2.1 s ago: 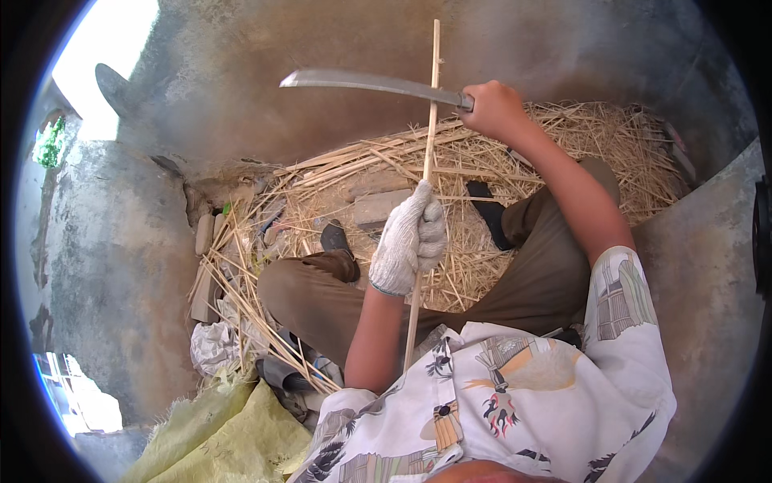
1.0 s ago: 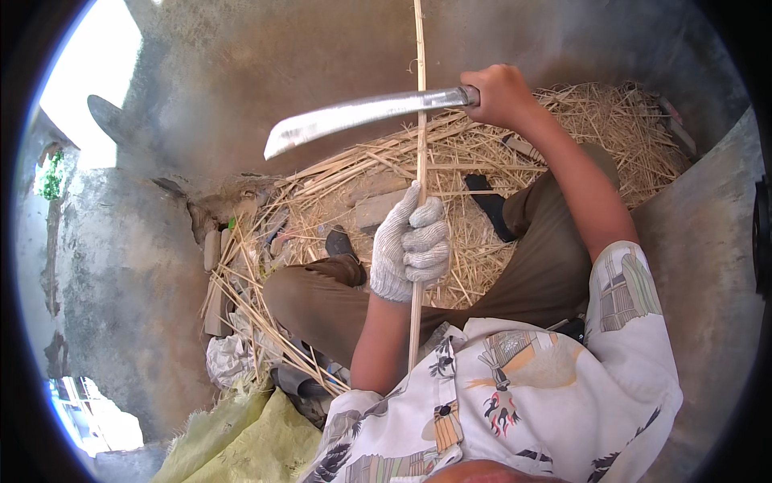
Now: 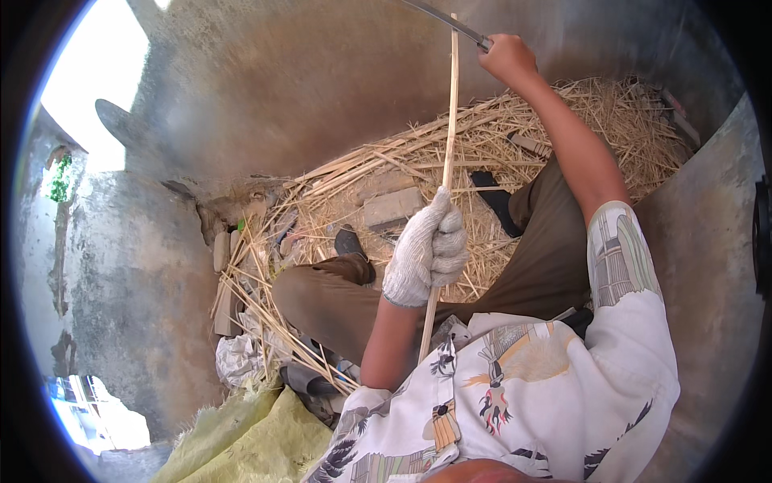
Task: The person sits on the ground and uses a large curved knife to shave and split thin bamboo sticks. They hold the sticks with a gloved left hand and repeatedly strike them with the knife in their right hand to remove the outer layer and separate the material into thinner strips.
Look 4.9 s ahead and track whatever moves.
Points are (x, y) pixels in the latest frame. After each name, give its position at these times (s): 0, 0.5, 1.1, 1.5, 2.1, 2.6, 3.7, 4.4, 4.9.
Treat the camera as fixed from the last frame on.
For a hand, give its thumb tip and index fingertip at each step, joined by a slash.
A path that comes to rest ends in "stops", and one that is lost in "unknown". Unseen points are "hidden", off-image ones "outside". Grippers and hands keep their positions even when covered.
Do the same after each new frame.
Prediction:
large curved knife: (438, 14) (438, 13) (380, 71) (436, 13) (398, 83) (468, 4) (458, 3) (409, 54) (420, 36)
thin bamboo stick: (446, 184) (435, 179) (421, 180) (449, 181) (441, 172) (513, 193) (458, 181) (441, 179) (453, 173)
left hand: (433, 190)/(439, 224) (431, 193)/(444, 231) (411, 189)/(420, 231) (443, 199)/(439, 243) (430, 194)/(429, 236) (481, 222)/(473, 273) (453, 194)/(457, 237) (440, 195)/(444, 239) (442, 193)/(450, 238)
right hand: (478, 52)/(483, 53) (480, 55)/(484, 52) (451, 76)/(461, 75) (469, 52)/(482, 58) (478, 68)/(482, 63) (506, 46)/(512, 52) (491, 51)/(495, 53) (479, 66)/(480, 64) (487, 64)/(497, 67)

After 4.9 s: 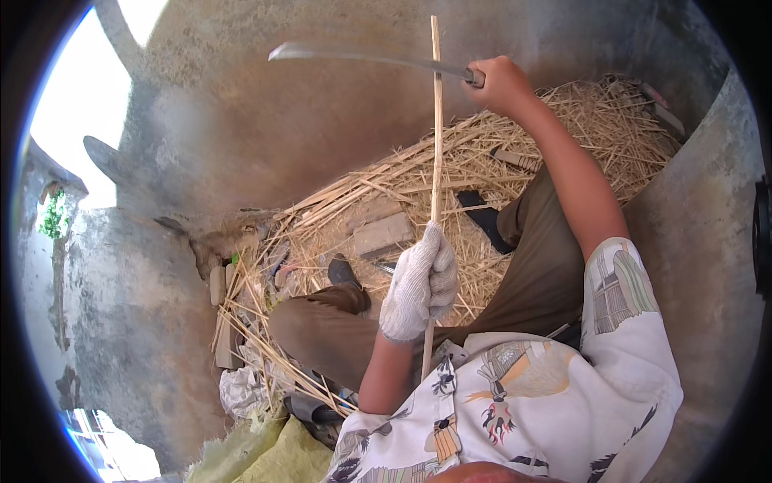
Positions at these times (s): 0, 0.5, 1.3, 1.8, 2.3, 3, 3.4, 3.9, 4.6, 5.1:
large curved knife: (398, 60) (392, 95) (429, 21) (390, 73) (416, 35) (419, 25) outside (390, 90) outside (386, 103)
thin bamboo stick: (435, 203) (424, 209) (438, 206) (431, 209) (438, 205) (436, 205) (460, 206) (417, 207) (451, 214) (418, 209)
left hand: (426, 224)/(437, 268) (429, 242)/(432, 235) (438, 233)/(446, 263) (433, 229)/(446, 264) (440, 236)/(446, 254) (441, 240)/(445, 255) (455, 240)/(471, 262) (417, 225)/(435, 248) (451, 242)/(453, 246) (411, 221)/(433, 244)
right hand: (467, 84)/(477, 85) (468, 103)/(467, 97) (479, 66)/(483, 65) (461, 85)/(463, 82) (471, 67)/(476, 66) (475, 62)/(477, 61) (524, 36)/(527, 47) (466, 101)/(464, 98) (483, 57)/(488, 63) (459, 106)/(463, 106)

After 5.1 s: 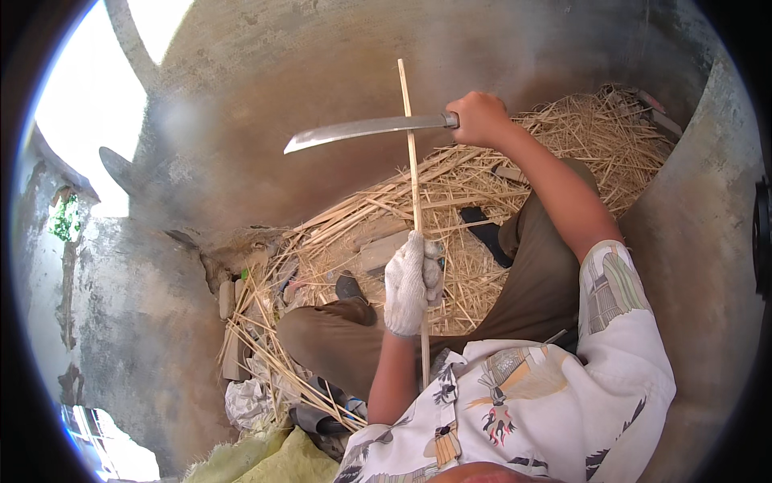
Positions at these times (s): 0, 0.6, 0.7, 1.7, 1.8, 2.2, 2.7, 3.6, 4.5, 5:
large curved knife: (388, 124) (413, 47) (412, 46) (496, 26) (476, 43) (393, 103) (465, 28) (423, 66) (428, 89) (388, 131)
thin bamboo stick: (417, 222) (443, 223) (441, 223) (451, 222) (448, 224) (430, 226) (438, 227) (446, 227) (418, 226) (423, 230)
left hand: (412, 233)/(432, 255) (437, 243)/(452, 268) (437, 243)/(452, 268) (446, 242)/(459, 266) (445, 239)/(457, 263) (433, 254)/(437, 256) (440, 257)/(445, 263) (438, 245)/(452, 274) (416, 241)/(430, 262) (426, 237)/(438, 262)
right hand: (456, 125)/(460, 125) (467, 84)/(469, 82) (468, 84)/(470, 82) (494, 66)/(499, 72) (485, 75)/(489, 78) (463, 110)/(463, 107) (488, 70)/(494, 74) (483, 89)/(484, 86) (476, 132)/(484, 140) (456, 150)/(462, 145)

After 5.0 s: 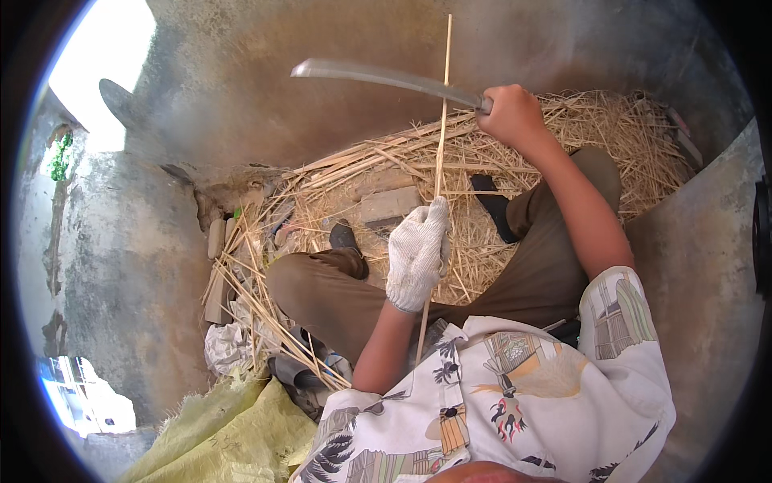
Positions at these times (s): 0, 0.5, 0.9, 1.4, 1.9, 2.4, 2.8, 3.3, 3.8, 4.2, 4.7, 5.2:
large curved knife: (413, 82) (480, 32) (521, 9) (563, 39) (473, 37) (561, 18) (446, 55) (546, 12) (396, 87) (420, 40) (390, 146) (422, 58)
thin bamboo stick: (438, 191) (468, 197) (479, 197) (484, 194) (474, 198) (487, 197) (468, 196) (475, 200) (436, 189) (452, 196) (435, 197) (447, 200)
left hand: (440, 199)/(448, 227) (461, 212)/(463, 244) (471, 225)/(472, 257) (470, 221)/(483, 248) (470, 223)/(469, 242) (476, 223)/(490, 235) (461, 219)/(467, 249) (463, 225)/(469, 256) (427, 201)/(447, 229) (439, 209)/(449, 242) (429, 204)/(441, 232) (445, 210)/(454, 240)
right hand: (482, 115)/(489, 111) (513, 86)/(520, 92) (546, 57)/(555, 67) (548, 58)/(556, 71) (527, 70)/(533, 72) (552, 59)/(560, 68) (514, 85)/(521, 86) (548, 51)/(554, 59) (468, 111)/(477, 112) (480, 83)/(486, 81) (466, 142)/(468, 136) (481, 98)/(485, 97)

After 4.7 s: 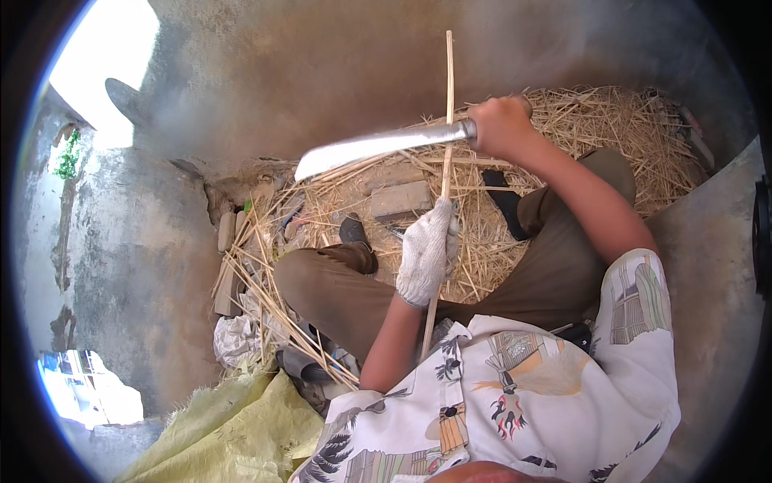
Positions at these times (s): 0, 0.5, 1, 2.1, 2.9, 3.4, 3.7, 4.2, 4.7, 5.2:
large curved knife: (401, 140) (432, 51) (397, 96) (408, 78) (391, 135) (411, 87) (438, 38) (533, 18) (425, 174) (437, 155)
thin bamboo stick: (445, 193) (457, 196) (430, 191) (423, 185) (432, 189) (442, 195) (459, 195) (475, 196) (445, 199) (457, 199)
left hand: (439, 201)/(451, 228) (455, 206)/(463, 237) (432, 202)/(439, 225) (416, 197)/(429, 218) (432, 202)/(441, 224) (448, 207)/(453, 231) (458, 208)/(463, 233) (469, 216)/(481, 241) (444, 205)/(461, 228) (453, 207)/(467, 235)
right hand: (477, 137)/(479, 131) (492, 93)/(497, 91) (468, 110)/(472, 105) (475, 104)/(484, 105) (467, 125)/(469, 116) (488, 91)/(492, 84) (511, 71)/(516, 66) (559, 71)/(567, 79) (489, 152)/(494, 144) (503, 135)/(510, 127)

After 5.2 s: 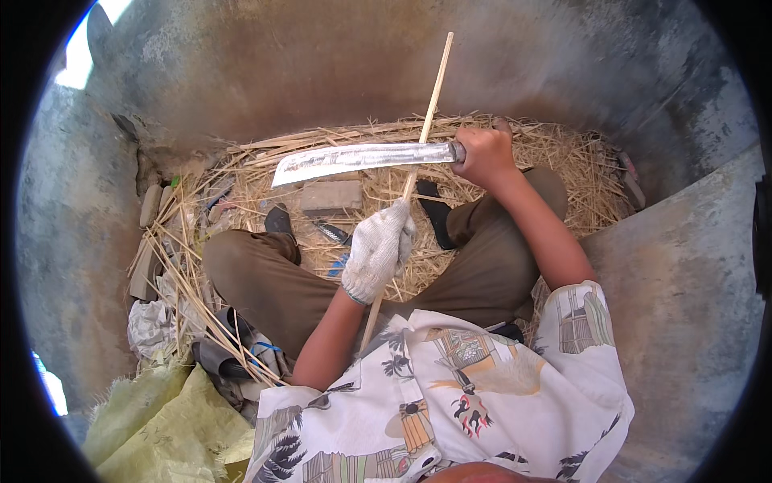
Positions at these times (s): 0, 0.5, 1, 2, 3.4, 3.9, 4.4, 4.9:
large curved knife: (386, 155) (393, 135) (423, 78) (360, 129) (387, 68) (398, 49) (371, 88) (359, 120)
thin bamboo stick: (407, 196) (417, 201) (425, 197) (383, 182) (384, 183) (395, 190) (387, 186) (386, 191)
left hand: (402, 202)/(410, 232) (415, 209)/(420, 237) (413, 211)/(418, 244) (378, 189)/(389, 213) (368, 192)/(382, 211) (387, 202)/(392, 225) (377, 194)/(387, 218) (376, 200)/(386, 225)
right hand: (454, 146)/(462, 141) (463, 131)/(474, 130) (489, 109)/(498, 110) (431, 140)/(437, 136) (442, 112)/(446, 111) (447, 93)/(452, 94) (433, 123)/(436, 117) (430, 129)/(436, 122)

